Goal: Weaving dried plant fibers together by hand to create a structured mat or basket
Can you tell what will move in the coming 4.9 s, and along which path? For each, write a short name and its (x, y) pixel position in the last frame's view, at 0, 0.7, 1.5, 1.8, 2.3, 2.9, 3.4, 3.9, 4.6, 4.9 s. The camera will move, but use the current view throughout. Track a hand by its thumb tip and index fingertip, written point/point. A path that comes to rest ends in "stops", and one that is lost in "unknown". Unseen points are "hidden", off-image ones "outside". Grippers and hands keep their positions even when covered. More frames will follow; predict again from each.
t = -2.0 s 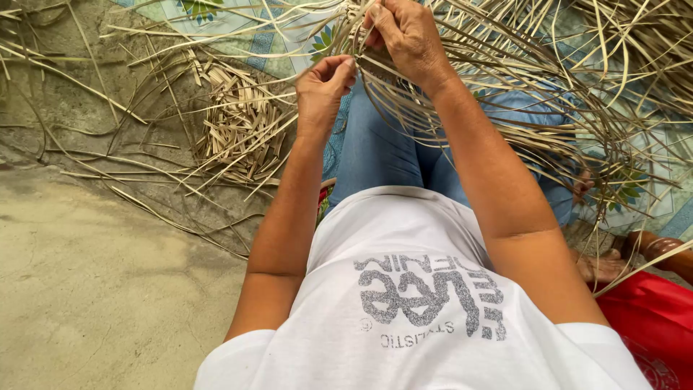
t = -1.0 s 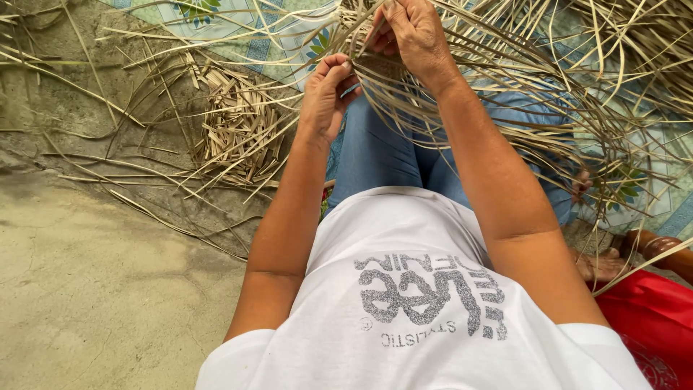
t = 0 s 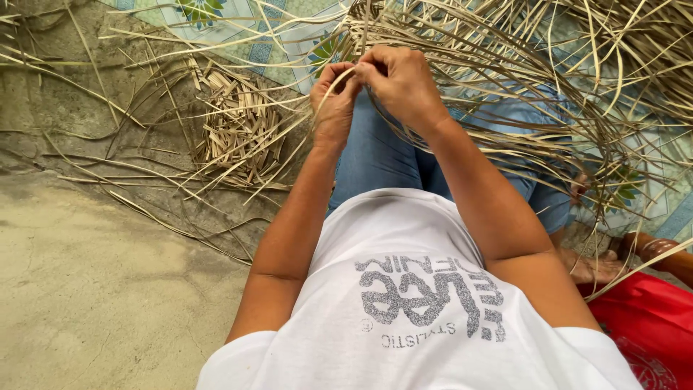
partly woven straw basket with long loose strands: (377, 41) (377, 46) (374, 59) (381, 58) (364, 56) (373, 58) (368, 55) stops
left hand: (362, 79)/(356, 70) (352, 76)/(350, 71) (356, 100)/(358, 84) (358, 104)/(357, 84) (343, 111)/(343, 91) (357, 107)/(359, 94) (353, 103)/(346, 90) (343, 93)/(345, 83) (343, 96)/(335, 85) (326, 110)/(321, 101)
right hand: (360, 68)/(359, 73) outside/(673, 24) unknown

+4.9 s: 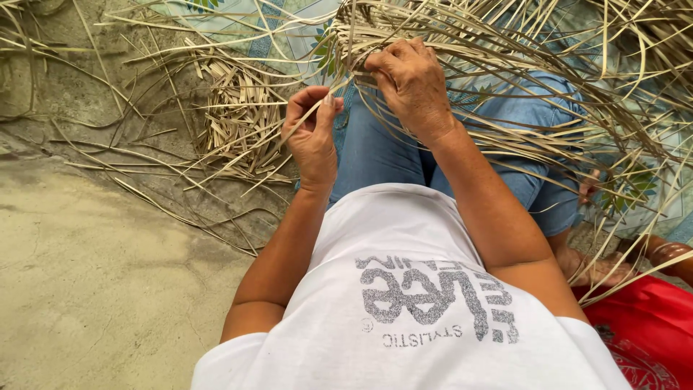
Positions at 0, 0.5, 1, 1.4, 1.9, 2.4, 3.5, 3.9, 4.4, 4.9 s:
partly woven straw basket with long loose strands: (375, 39) (381, 34) (372, 39) (373, 42) (375, 44) (378, 46) (375, 51) (373, 54) (378, 52) (410, 42)
left hand: (332, 100)/(327, 90) (354, 64)/(350, 34) (323, 164)/(322, 176) (332, 119)/(324, 109) (352, 125)/(357, 108) (351, 94)/(351, 88) (301, 123)/(306, 130) (204, 132)/(214, 131) (305, 92)/(314, 84) (371, 40)/(382, 48)
right hand: (375, 72)/(367, 68) (373, 69)/(366, 62) (375, 71)/(369, 72) (376, 71)/(369, 68) (356, 101)/(357, 94) (376, 95)/(376, 91) (370, 104)/(370, 112) (372, 113)/(373, 117) (559, 111)/(566, 107) (576, 50)/(568, 42)

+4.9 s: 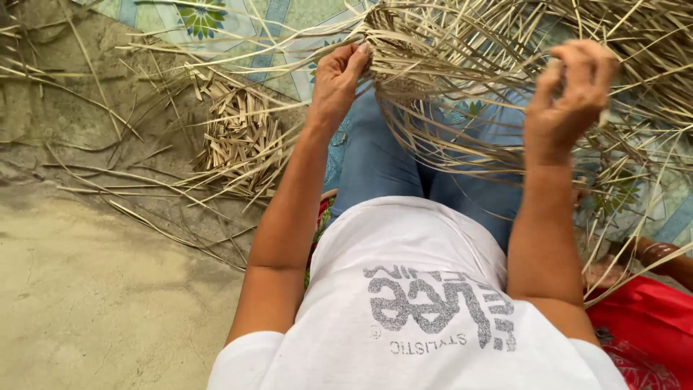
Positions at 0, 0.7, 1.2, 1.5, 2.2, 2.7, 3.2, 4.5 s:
partly woven straw basket with long loose strands: (403, 52) (396, 76) (395, 67) (388, 70) (413, 55) (405, 56) (387, 55) (382, 52)
left hand: (365, 50)/(376, 58) (361, 60)/(367, 71) (362, 57)/(369, 68) (364, 78)/(356, 91) (390, 57)/(385, 59) (367, 100)/(368, 84) (359, 80)/(366, 84) (299, 88)/(302, 78)
right hand: (560, 59)/(552, 52) (433, 109)/(439, 88) (384, 94)/(375, 87) (387, 107)/(382, 102) (401, 81)/(406, 78) (399, 75)/(402, 78) (386, 99)/(406, 70) (408, 75)/(405, 61)

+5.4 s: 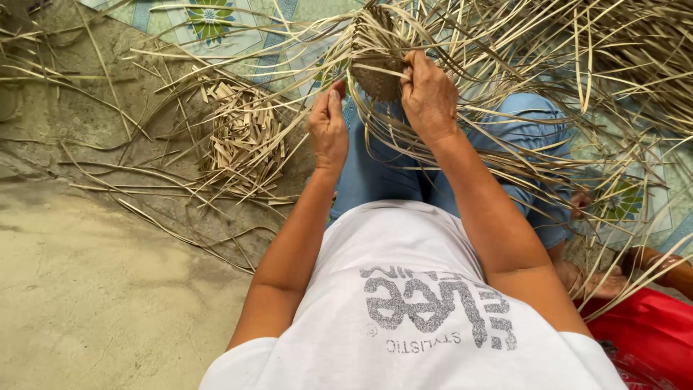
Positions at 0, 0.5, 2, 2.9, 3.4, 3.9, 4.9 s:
partly woven straw basket with long loose strands: (379, 52) (395, 55) (390, 52) (397, 58) (406, 58) (396, 59) (397, 56)
left hand: (338, 96)/(346, 85) (365, 79)/(361, 69) (367, 76)/(361, 68) (368, 88)/(362, 80) (380, 101)/(384, 83) (386, 98)/(381, 87) (383, 96)/(377, 83)
right hand: (411, 73)/(409, 65) (395, 95)/(395, 78) (330, 88)/(322, 78) (522, 86)/(524, 89) (481, 84)/(478, 83) (419, 92)/(419, 84) (486, 86)/(467, 61)

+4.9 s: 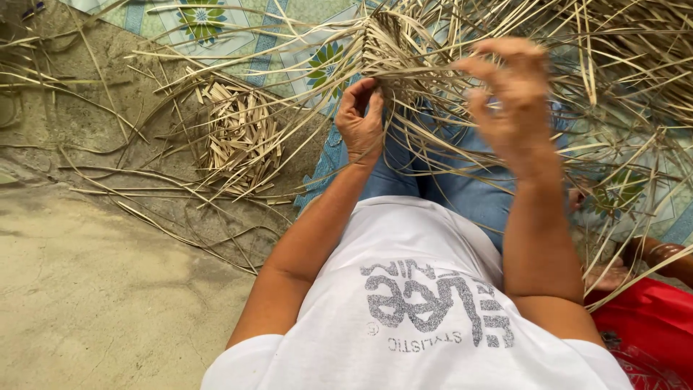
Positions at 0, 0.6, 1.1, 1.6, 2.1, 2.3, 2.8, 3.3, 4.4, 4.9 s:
partly woven straw basket with long loose strands: (392, 54) (387, 52) (390, 50) (396, 77) (391, 56) stops
left hand: (378, 95)/(372, 82) (371, 90)/(363, 79) (369, 87)/(363, 73) (365, 83)/(359, 74) (364, 81)/(366, 76) (362, 81)/(364, 75) (367, 89)/(360, 78) (363, 92)/(356, 87) (358, 90)/(358, 81) (355, 89)/(358, 83)
right hand: (482, 84)/(463, 59) (385, 57)/(385, 53) (387, 63)/(391, 58) (342, 14)/(347, 20) unknown

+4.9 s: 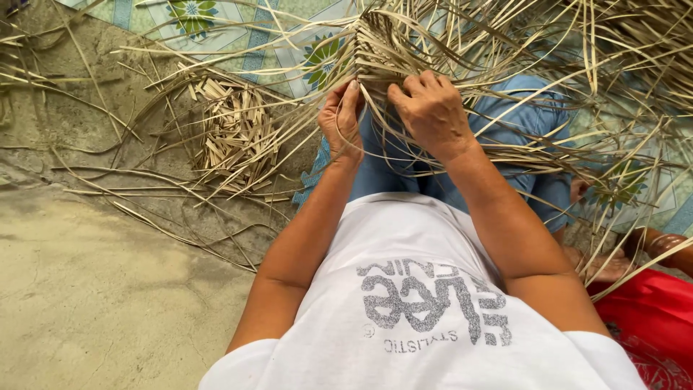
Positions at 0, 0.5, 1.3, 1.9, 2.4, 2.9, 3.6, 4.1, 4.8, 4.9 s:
partly woven straw basket with long loose strands: (386, 54) (387, 52) (394, 55) (396, 42) (390, 46) (393, 48) (384, 50) (389, 47) stops
left hand: (352, 87)/(354, 81) (353, 85)/(355, 79) (362, 79)/(366, 75) (356, 85)/(360, 82) (351, 80)/(355, 79) (353, 78)/(360, 77) (353, 82)/(356, 83) (357, 81)/(360, 78) stops
right hand: (401, 93)/(398, 85) (391, 77)/(390, 68) (325, 52)/(326, 55) (293, 83)/(306, 80) (368, 77)/(369, 71) (393, 78)/(396, 80) (389, 76)/(390, 80) (370, 69)/(372, 57) (389, 75)/(385, 73) (390, 79)/(385, 74)

